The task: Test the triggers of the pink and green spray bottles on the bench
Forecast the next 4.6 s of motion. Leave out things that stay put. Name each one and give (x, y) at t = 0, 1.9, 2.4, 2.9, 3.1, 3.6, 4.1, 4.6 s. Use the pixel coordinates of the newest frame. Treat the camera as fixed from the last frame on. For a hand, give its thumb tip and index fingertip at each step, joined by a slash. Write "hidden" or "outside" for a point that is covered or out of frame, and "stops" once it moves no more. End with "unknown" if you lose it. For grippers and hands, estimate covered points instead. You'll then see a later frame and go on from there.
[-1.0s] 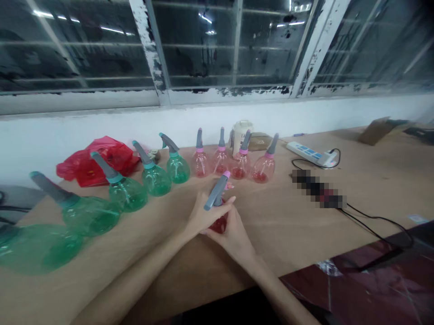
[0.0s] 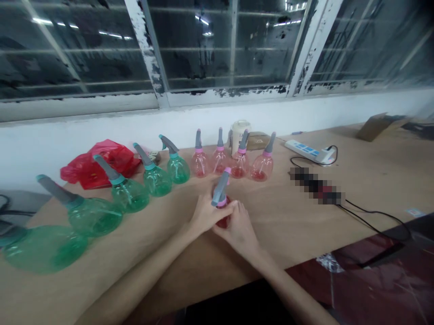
pink spray bottle: (221, 209) (285, 176) stops
green spray bottle: (44, 248) hidden (143, 259) (236, 242) (236, 242) (235, 242) (236, 242) (235, 239)

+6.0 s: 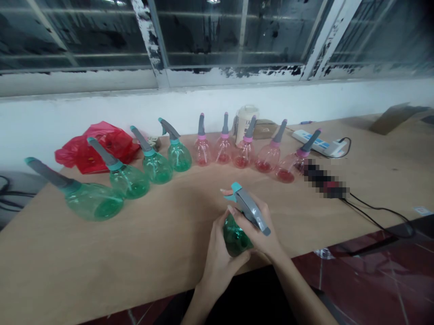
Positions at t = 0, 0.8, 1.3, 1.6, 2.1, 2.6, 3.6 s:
green spray bottle: (238, 231) (240, 223) (242, 220) (241, 219) stops
left hand: (248, 250)/(229, 214) (252, 239)/(231, 209) (254, 233)/(230, 207) (254, 231)/(227, 205) (247, 231)/(224, 205) (246, 231)/(224, 206) unknown
right hand: (230, 209)/(224, 197) (227, 207)/(225, 189) (230, 200)/(230, 198) (230, 199)/(228, 192) (227, 199)/(225, 181) (225, 200)/(224, 183) (225, 198)/(226, 190)

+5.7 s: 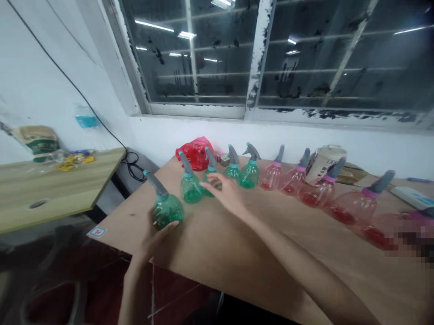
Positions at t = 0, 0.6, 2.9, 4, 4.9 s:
green spray bottle: (167, 209) (160, 200) (180, 193) stops
green spray bottle: (191, 188) (188, 189) (296, 249) stops
left hand: (175, 219)/(158, 205) (168, 208)/(153, 193) (312, 272)/(291, 229) (308, 273)/(287, 230) (311, 272)/(289, 228)
right hand: (204, 189)/(208, 181) (181, 167)/(185, 169) (297, 229)/(302, 210) (299, 224)/(297, 207) (297, 220)/(296, 213)

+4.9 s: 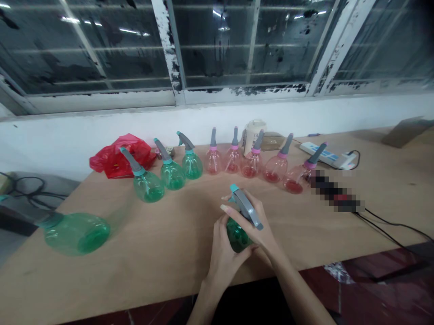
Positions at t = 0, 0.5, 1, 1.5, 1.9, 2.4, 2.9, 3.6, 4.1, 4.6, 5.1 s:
right hand: (224, 209)/(226, 201) (227, 207)/(225, 197) (229, 208)/(226, 193) (224, 207)/(225, 200) (226, 205)/(231, 210) (229, 209)/(227, 196) (233, 212)/(225, 197) (223, 208)/(228, 207) (227, 211)/(230, 188) (225, 211)/(226, 196) (226, 206)/(232, 208)

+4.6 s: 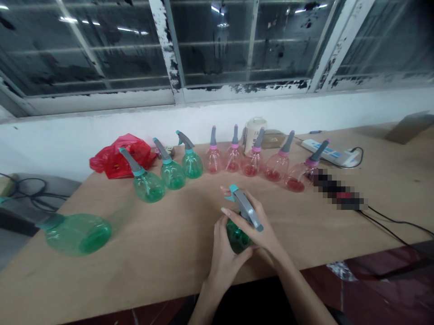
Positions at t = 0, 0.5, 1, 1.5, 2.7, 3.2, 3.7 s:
green spray bottle: (239, 230) (240, 231) (240, 230) (240, 231) (108, 253) (88, 236) (78, 227)
left hand: (250, 246)/(230, 213) (251, 245)/(230, 212) (251, 245)/(230, 213) (251, 246)/(230, 214) (144, 246)/(113, 231) (131, 252)/(118, 244) (134, 248)/(129, 241)
right hand: (225, 211)/(226, 196) (226, 206)/(232, 208) (228, 209)/(227, 202) (226, 207)/(224, 199) (129, 247)/(142, 216) (109, 224)/(128, 200) (108, 205)/(127, 194)

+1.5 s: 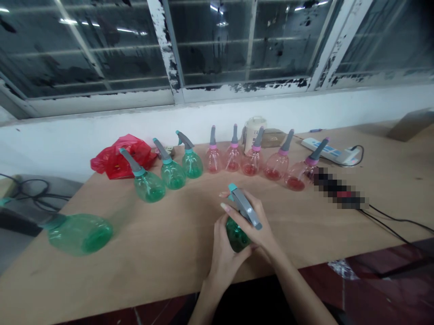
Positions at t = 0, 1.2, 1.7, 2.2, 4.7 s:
green spray bottle: (239, 229) (109, 252) (89, 235) (79, 227) (123, 198)
green spray bottle: (150, 186) (150, 186) (150, 186) (150, 186) (246, 230)
left hand: (251, 245)/(230, 213) (145, 245)/(115, 231) (132, 251)/(120, 244) (135, 247)/(130, 241) (260, 245)/(238, 215)
right hand: (226, 207)/(224, 198) (130, 247)/(143, 215) (110, 223)/(129, 200) (109, 205)/(128, 194) (235, 201)/(237, 205)

